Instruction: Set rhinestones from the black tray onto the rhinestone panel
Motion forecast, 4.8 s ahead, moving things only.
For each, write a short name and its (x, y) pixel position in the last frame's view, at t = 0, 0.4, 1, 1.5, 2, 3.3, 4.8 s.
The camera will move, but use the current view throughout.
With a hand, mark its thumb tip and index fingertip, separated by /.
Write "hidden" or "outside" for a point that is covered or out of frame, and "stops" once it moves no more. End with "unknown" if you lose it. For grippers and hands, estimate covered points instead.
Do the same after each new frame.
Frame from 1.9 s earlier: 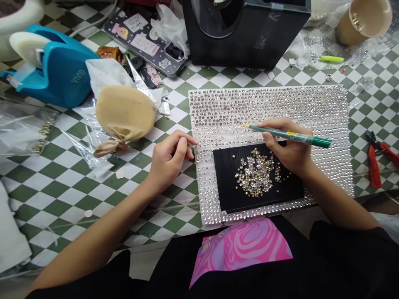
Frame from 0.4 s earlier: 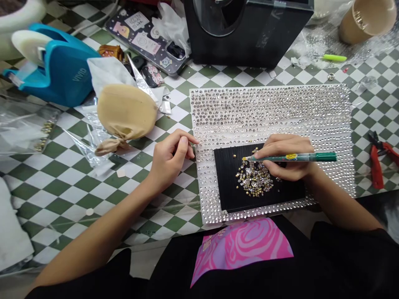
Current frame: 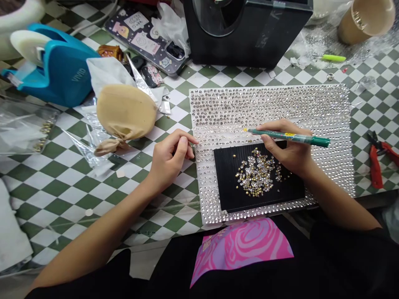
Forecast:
green rhinestone picker pen: (287, 136) (283, 138) (302, 153) (301, 140) (280, 140) (297, 150) (296, 150)
right hand: (261, 138)/(255, 133) (259, 139)/(253, 134) (271, 157)/(265, 162) (269, 143)/(264, 142) (257, 140)/(250, 136) (268, 156)/(263, 160) (268, 160)/(262, 163)

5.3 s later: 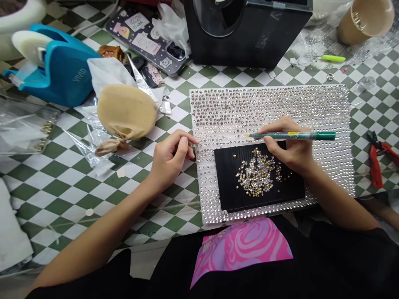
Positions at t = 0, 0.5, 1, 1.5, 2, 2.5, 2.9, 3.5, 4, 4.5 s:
green rhinestone picker pen: (291, 135) (292, 134) (302, 151) (298, 136) (301, 137) (309, 150) (305, 154) (299, 137) (301, 139) (294, 147)
right hand: (263, 139)/(258, 136) (265, 138)/(259, 136) (272, 158)/(266, 163) (268, 137)/(264, 137) (269, 140)/(265, 141) (276, 154)/(272, 157) (274, 156)/(269, 159) (269, 137)/(265, 137) (270, 139)/(267, 138) (267, 141)/(263, 142)

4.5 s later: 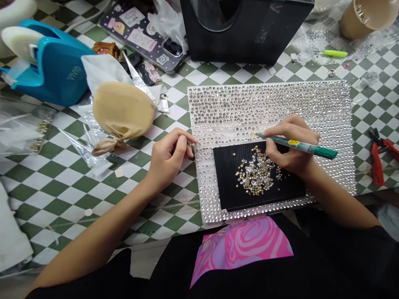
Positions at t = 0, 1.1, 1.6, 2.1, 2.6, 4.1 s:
green rhinestone picker pen: (295, 145) (314, 137) (304, 135) (309, 153) (315, 143) (310, 141)
right hand: (267, 139)/(263, 140) (277, 136)/(276, 138) (272, 135)/(271, 138) (275, 153)/(271, 156) (275, 143)/(272, 144) (276, 144)/(269, 134)

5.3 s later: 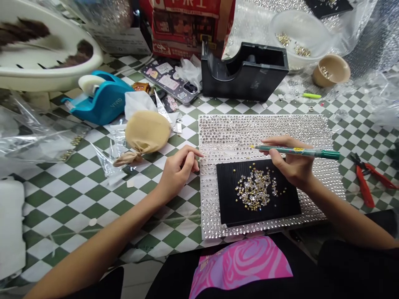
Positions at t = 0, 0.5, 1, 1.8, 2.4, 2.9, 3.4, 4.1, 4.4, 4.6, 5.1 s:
green rhinestone picker pen: (295, 151) (283, 147) (294, 144) (268, 142) (278, 146) (276, 162) (265, 167) (265, 166) (271, 163) (276, 147) (268, 148)
left hand: (194, 153)/(202, 157) (206, 215)/(218, 196) (199, 173)/(214, 171) (187, 147)/(193, 144) (189, 148)/(195, 147) (189, 149)/(197, 150) (190, 150)/(199, 151) stops
right hand: (268, 152)/(262, 144) (260, 150)/(254, 145) (267, 146)/(261, 139) (250, 146)/(244, 145) (257, 149)/(249, 149) (253, 168)/(246, 173) (246, 173)/(239, 175) (246, 172)/(239, 174) (249, 167)/(242, 169) (253, 149)/(246, 149) (247, 150)/(242, 149)

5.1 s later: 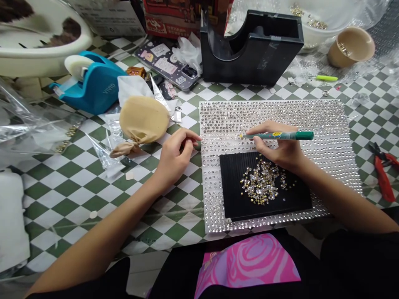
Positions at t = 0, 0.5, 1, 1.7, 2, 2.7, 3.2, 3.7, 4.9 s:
green rhinestone picker pen: (277, 135) (275, 138) (275, 137) (305, 142) (303, 140) (298, 150) (287, 138) (273, 140) (270, 141)
right hand: (253, 139)/(247, 138) (252, 140)/(246, 138) (252, 139)/(246, 137) (273, 149)/(274, 159) (273, 149)/(274, 158) (269, 159)/(270, 168) (259, 141)/(251, 141) (249, 142)/(244, 141) (248, 144)/(241, 141)

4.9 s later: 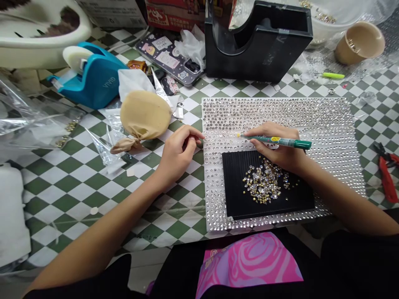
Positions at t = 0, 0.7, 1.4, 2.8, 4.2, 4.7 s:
green rhinestone picker pen: (274, 140) (295, 143) (297, 154) (281, 142) (284, 139) (284, 138)
right hand: (252, 142)/(244, 139) (264, 150)/(254, 149) (267, 163)/(263, 171) (255, 141)/(250, 141) stops

